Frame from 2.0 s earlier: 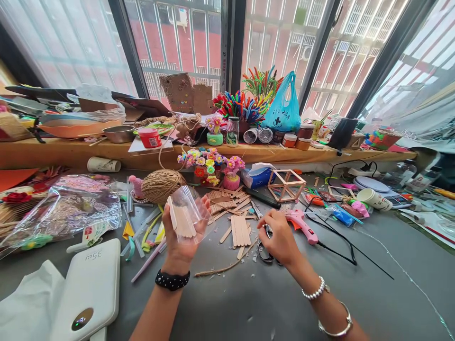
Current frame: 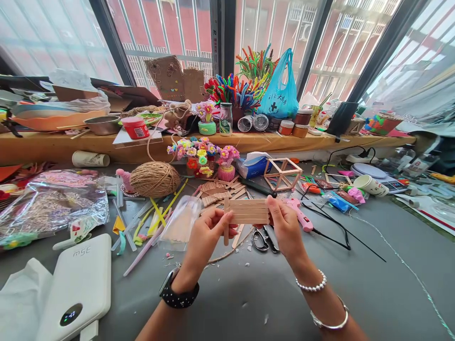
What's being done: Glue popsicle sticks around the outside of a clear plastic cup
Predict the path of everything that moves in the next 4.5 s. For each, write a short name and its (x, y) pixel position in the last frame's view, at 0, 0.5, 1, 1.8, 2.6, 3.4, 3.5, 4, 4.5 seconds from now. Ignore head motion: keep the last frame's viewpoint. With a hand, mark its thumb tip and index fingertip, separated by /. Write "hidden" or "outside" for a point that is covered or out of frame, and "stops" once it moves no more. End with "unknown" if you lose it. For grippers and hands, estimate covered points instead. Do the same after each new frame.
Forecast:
popsicle stick panel with crossbar: (247, 211) (237, 205) (243, 210) (243, 214) (227, 209) (228, 214) (227, 213) (227, 217) (238, 226)
left hand: (235, 213)/(231, 220) (229, 210)/(224, 216) (239, 223)/(236, 230) (238, 219)/(232, 233) (235, 214)/(239, 217) (241, 221)/(238, 222) (238, 217)/(237, 221) (239, 217)/(238, 213) (246, 229)/(244, 230)
right hand: (271, 198)/(262, 213) (255, 207)/(249, 212) (255, 211)/(248, 216) (260, 214)/(256, 219) (242, 224)/(244, 233) (240, 232)/(243, 238) (243, 228)/(243, 232) (244, 212)/(250, 228) (242, 220)/(243, 225)

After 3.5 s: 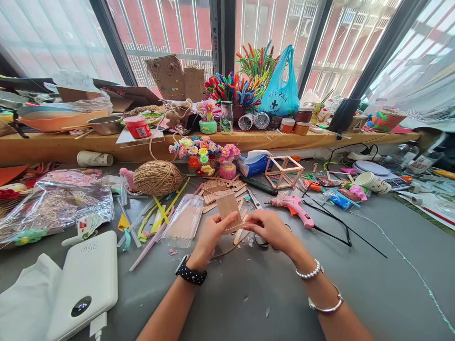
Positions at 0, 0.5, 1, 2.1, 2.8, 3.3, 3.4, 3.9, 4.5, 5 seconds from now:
popsicle stick panel with crossbar: (229, 210) (229, 215) (239, 223) (240, 237) (241, 239) (242, 240) (241, 240) (241, 236) stops
left hand: (239, 214)/(239, 219) (240, 215)/(239, 210) (248, 226)/(245, 227) (253, 225)/(253, 235) (254, 226)/(254, 239) (253, 224)/(253, 239) (253, 223)/(253, 240) (252, 221)/(253, 234) (252, 223)/(252, 240) (247, 223)/(248, 235)
right hand: (244, 225)/(245, 229) (246, 210)/(252, 225) (243, 217)/(244, 223) (250, 215)/(257, 229) (252, 218)/(257, 230) (248, 220)/(251, 231) (247, 220)/(252, 232) (248, 211)/(254, 222) (248, 213)/(249, 225) (247, 217)/(250, 234)

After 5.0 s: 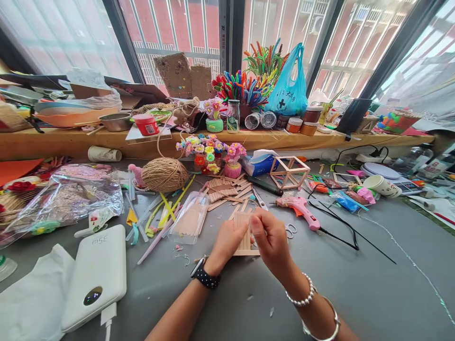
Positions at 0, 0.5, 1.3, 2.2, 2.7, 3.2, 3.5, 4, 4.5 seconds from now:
popsicle stick panel with crossbar: (244, 235) (242, 223) (250, 239) (248, 236) (254, 247) (255, 247) (252, 246) (252, 243) (254, 248)
left hand: (251, 222)/(252, 234) (250, 215)/(253, 221) (257, 226)/(257, 246) (256, 227)/(254, 242) (255, 224)/(259, 232) (255, 224)/(258, 232) (257, 226)/(261, 238) (259, 224)/(262, 245) (253, 223)/(256, 240)
right hand: (253, 216)/(255, 233) (260, 207)/(258, 190) (253, 221)/(244, 214) (253, 218)/(243, 213) (251, 214)/(252, 224) (249, 215)/(250, 226) (253, 213)/(253, 227) (254, 212)/(255, 225) (249, 213)/(252, 226)

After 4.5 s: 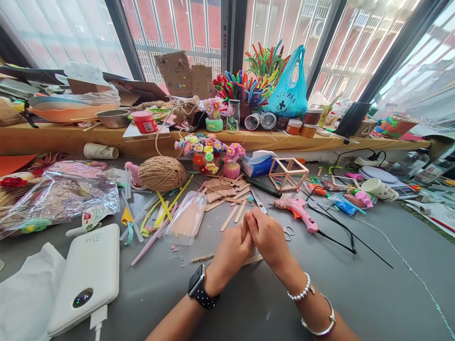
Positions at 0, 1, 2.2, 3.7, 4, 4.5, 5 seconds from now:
left hand: (252, 224)/(254, 242) (258, 227)/(260, 244) (261, 226)/(261, 241) (259, 227)/(261, 251) (259, 227)/(261, 245) stops
right hand: (248, 214)/(250, 227) (254, 211)/(258, 226) (254, 210)/(256, 224) (252, 212)/(255, 227) (250, 212)/(255, 229) (251, 212)/(254, 228) (255, 208)/(259, 224)

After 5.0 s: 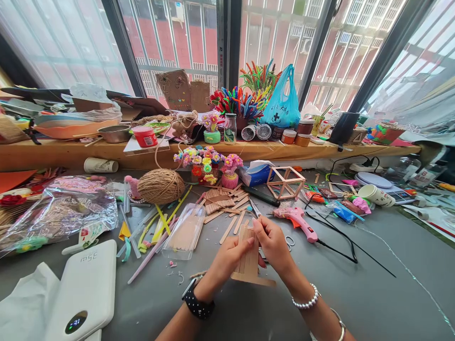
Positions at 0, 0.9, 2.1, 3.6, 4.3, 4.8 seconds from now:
left hand: (257, 238)/(262, 259) (252, 237)/(255, 255) (250, 234)/(248, 261) (255, 238)/(255, 243) (251, 234)/(252, 247) (251, 237)/(250, 254)
right hand: (254, 219)/(258, 236) (248, 227)/(249, 241) (245, 228)/(250, 242) (254, 220)/(259, 234) (248, 230)/(241, 223) (249, 232)/(241, 231)

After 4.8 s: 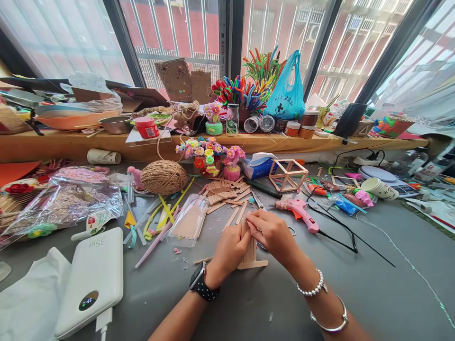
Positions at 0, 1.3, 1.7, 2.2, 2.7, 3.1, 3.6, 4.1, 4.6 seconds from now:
popsicle stick panel with crossbar: (248, 245) (246, 243) (247, 243) (248, 243) (247, 236) (242, 223) (243, 225) (242, 227) (241, 230)
left hand: (252, 227)/(251, 243) (246, 224)/(249, 237) (247, 224)/(249, 239) (247, 223)/(250, 236) (248, 222)/(251, 226) (239, 220)/(247, 202) (238, 222)/(248, 204) (236, 221)/(249, 205) (235, 223)/(250, 207)
right hand: (250, 222)/(243, 221) (249, 223)/(239, 215) (248, 220)/(239, 216) (248, 220)/(240, 218) (251, 218)/(244, 212) (246, 224)/(243, 217) (248, 222)/(240, 224) (247, 225)/(242, 236) (245, 226)/(241, 232)

